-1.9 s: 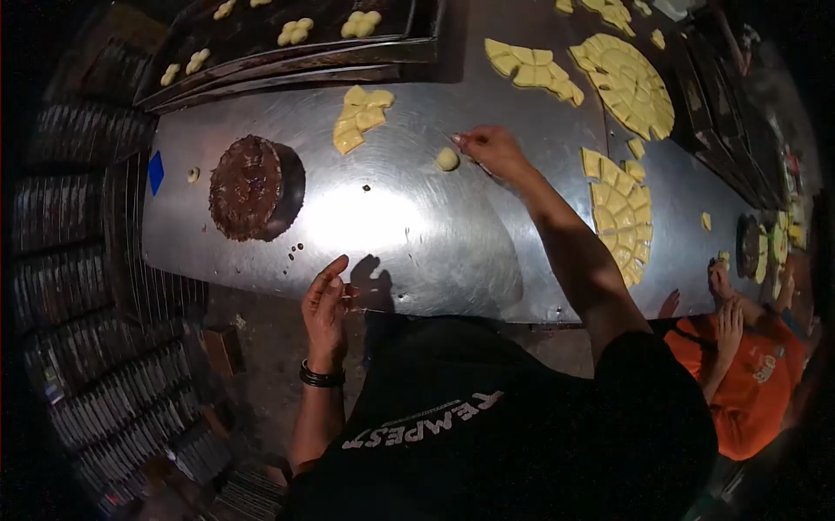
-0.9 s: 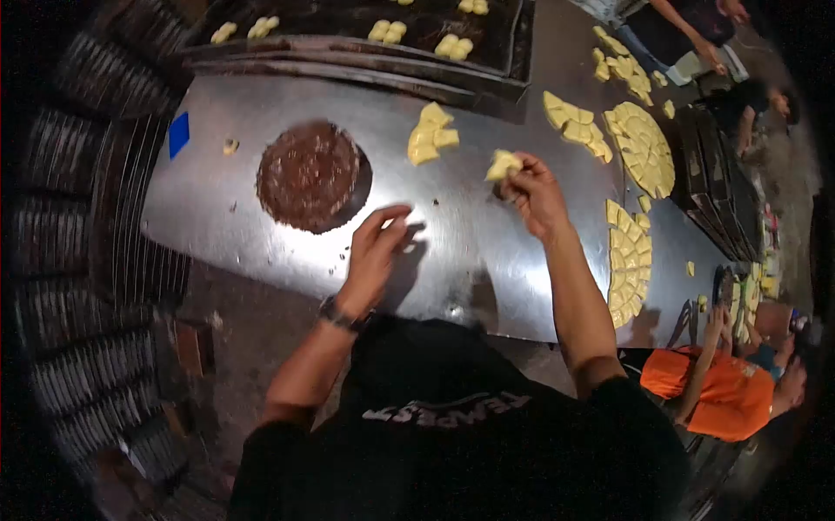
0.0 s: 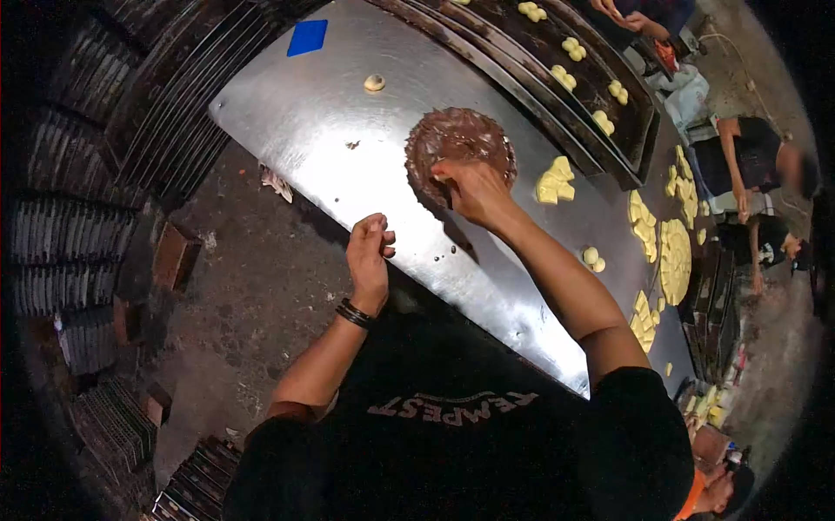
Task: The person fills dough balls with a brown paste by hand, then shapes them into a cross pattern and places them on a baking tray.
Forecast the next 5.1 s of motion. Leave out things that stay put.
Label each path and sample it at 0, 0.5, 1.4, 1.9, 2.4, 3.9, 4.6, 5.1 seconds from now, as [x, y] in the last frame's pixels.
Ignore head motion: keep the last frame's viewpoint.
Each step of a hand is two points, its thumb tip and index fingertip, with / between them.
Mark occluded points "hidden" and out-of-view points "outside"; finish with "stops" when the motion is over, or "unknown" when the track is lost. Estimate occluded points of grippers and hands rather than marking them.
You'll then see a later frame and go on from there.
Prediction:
yellow dough piece: [516, 265] [463, 207] [554, 292] [525, 254] [555, 305] hidden [597, 245] [597, 245]
yellow dough piece: [565, 191] [565, 191] [565, 191] [565, 191] [565, 191] [565, 191] [565, 191] [583, 228]
left hand: [375, 224]/[381, 217] [390, 197]/[414, 192] [552, 305]/[555, 290] [538, 280]/[537, 263] [557, 290]/[561, 298] [540, 292]/[538, 289] [520, 300]/[523, 295] [451, 268]/[463, 269]
right hand: [455, 188]/[441, 176] [485, 204]/[469, 186] [563, 300]/[564, 282] [532, 274]/[539, 259] [571, 318]/[575, 305] [570, 323]/[576, 318] [602, 208]/[594, 205] [586, 226]/[588, 222]

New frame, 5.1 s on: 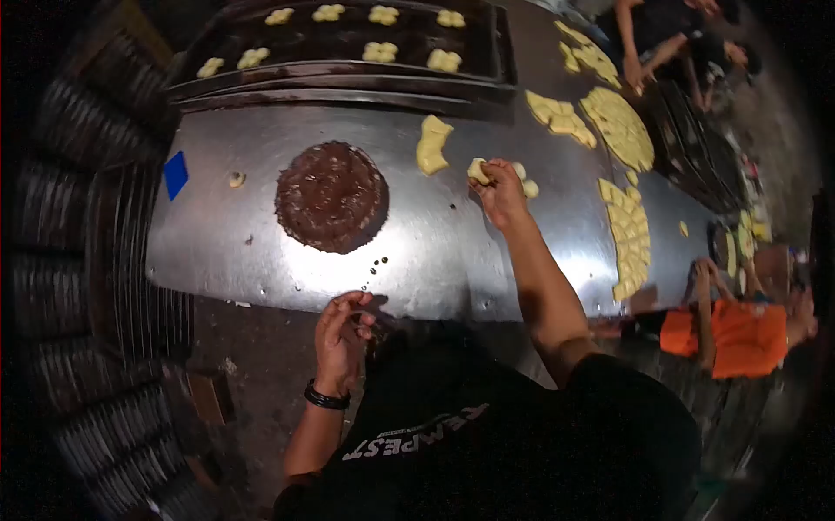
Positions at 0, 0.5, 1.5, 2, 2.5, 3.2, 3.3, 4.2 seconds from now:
yellow dough piece: [479, 171] [488, 295] [335, 247] [323, 228] [488, 274] [457, 278] [495, 261] hidden
left hand: [345, 302]/[363, 294] [473, 265]/[466, 250] [299, 289]/[305, 263] [268, 270]/[284, 248] [476, 279]/[476, 270] [465, 304]/[470, 287] [473, 308]/[478, 295] [443, 278]/[438, 272]
right hand: [478, 168]/[481, 162] [489, 308]/[482, 272] [347, 257]/[323, 246] [328, 226]/[314, 218] [504, 270]/[482, 257] [479, 281]/[472, 270] [504, 277]/[496, 266] [522, 255]/[522, 251]

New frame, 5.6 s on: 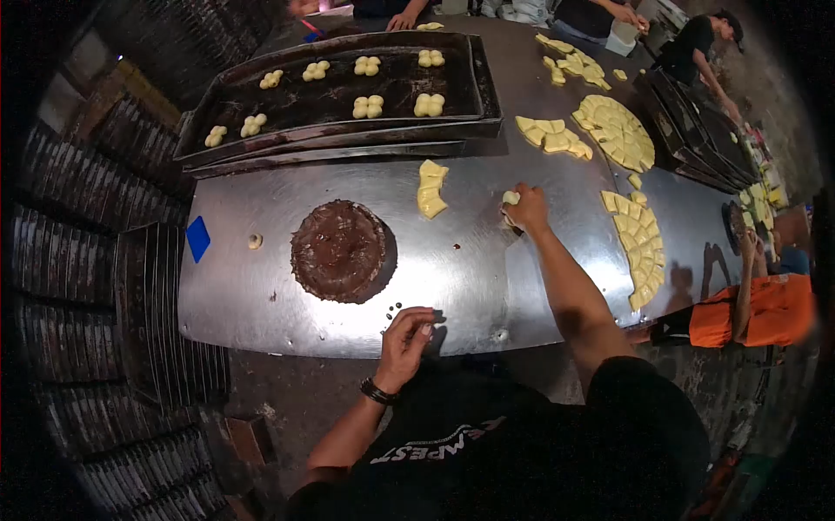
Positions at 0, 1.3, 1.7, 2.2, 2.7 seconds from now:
cluster of dough balls: hidden [535, 252] [545, 242] [418, 191] [295, 112]
left hand: [428, 327]/[433, 318] [490, 277]/[482, 270] [418, 339]/[419, 329] [255, 324]/[266, 317] [219, 342]/[227, 337]
right hand: [502, 209]/[516, 190] [527, 263]/[520, 239] [539, 261]/[541, 211] [412, 192]/[411, 177] [289, 91]/[313, 86]

